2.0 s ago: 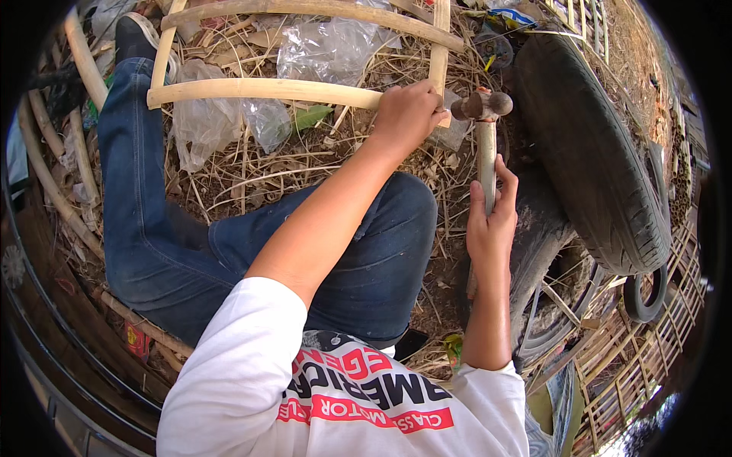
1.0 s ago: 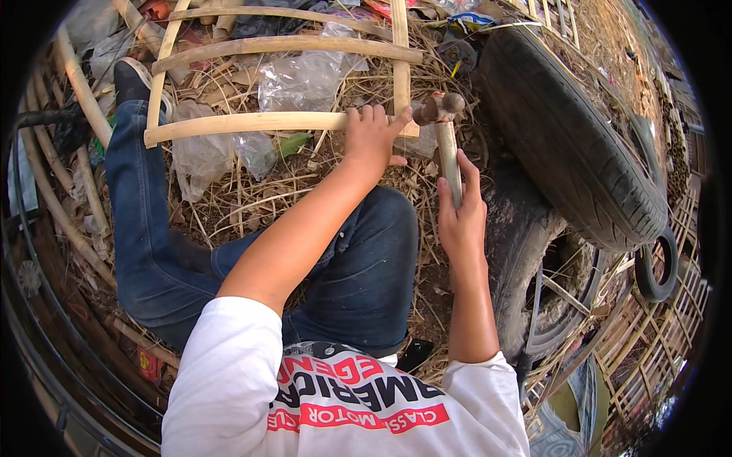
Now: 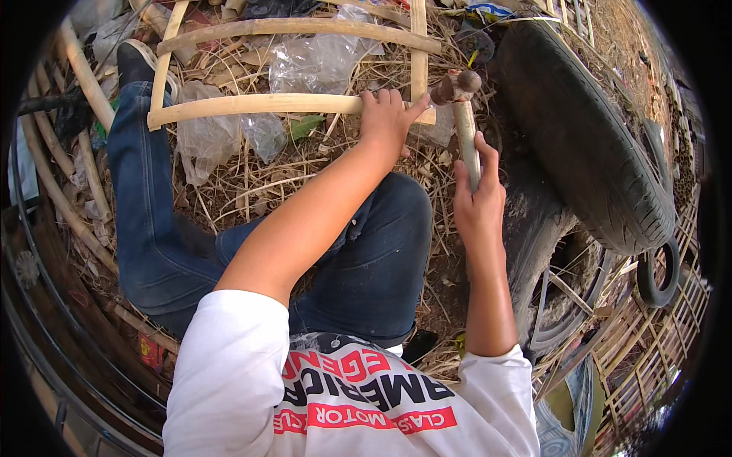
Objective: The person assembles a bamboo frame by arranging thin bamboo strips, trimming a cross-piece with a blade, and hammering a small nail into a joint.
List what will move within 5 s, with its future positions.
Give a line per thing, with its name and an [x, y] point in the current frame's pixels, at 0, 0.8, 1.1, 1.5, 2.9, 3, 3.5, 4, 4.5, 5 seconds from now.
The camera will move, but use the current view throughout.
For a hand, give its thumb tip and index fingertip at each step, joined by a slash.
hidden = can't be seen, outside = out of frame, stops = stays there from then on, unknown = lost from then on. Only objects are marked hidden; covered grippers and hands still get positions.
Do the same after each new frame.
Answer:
ball-peen hammer: [464, 121] [484, 126] [471, 125] [467, 135] [477, 129] [479, 132] [472, 133] [460, 128] [467, 121] [458, 129]
bamboo strip frame: [295, 57] [299, 64] [296, 65] [296, 74] [294, 76] [294, 78] [301, 56] stops
left hand: [407, 147]/[427, 94] [405, 154]/[426, 100] [404, 150]/[425, 97] [403, 146]/[427, 93] [396, 146]/[424, 97] [398, 149]/[423, 96] [381, 134]/[397, 86] [385, 106]/[389, 102] stops
right hand: [462, 165]/[476, 141] [472, 164]/[491, 141] [464, 164]/[484, 139] [464, 167]/[482, 142] [469, 171]/[488, 145] [469, 175]/[487, 152] [468, 170]/[485, 146] [458, 166]/[473, 143] [462, 164]/[480, 136] [456, 173]/[472, 144]

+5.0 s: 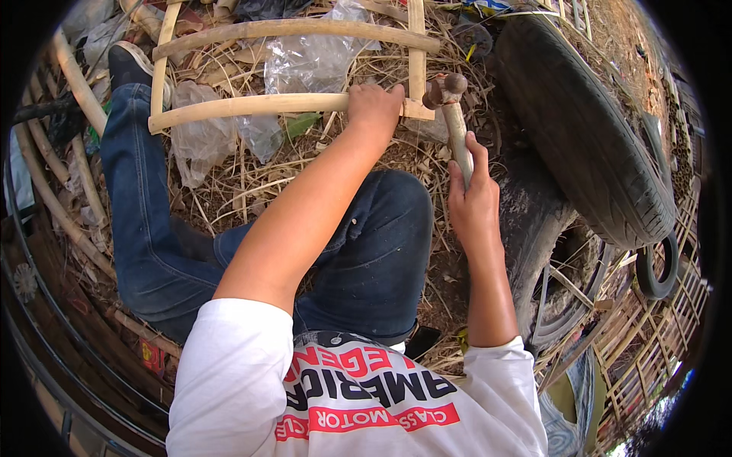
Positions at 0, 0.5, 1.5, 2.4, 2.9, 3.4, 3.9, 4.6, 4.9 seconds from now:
ball-peen hammer: [455, 125] [456, 125] [460, 130] [505, 117] [481, 126] [476, 113] [475, 123] [444, 126] [443, 127]
bamboo strip frame: [292, 55] [291, 55] [291, 55] [288, 64] [286, 65] [288, 66] [289, 68] [289, 69] [285, 75]
right hand: [454, 169]/[470, 139] [457, 168]/[470, 138] [457, 162]/[471, 136] [482, 172]/[510, 139] [472, 175]/[494, 142] [470, 165]/[491, 131] [466, 175]/[489, 142] [451, 170]/[459, 140] [450, 170]/[458, 139]

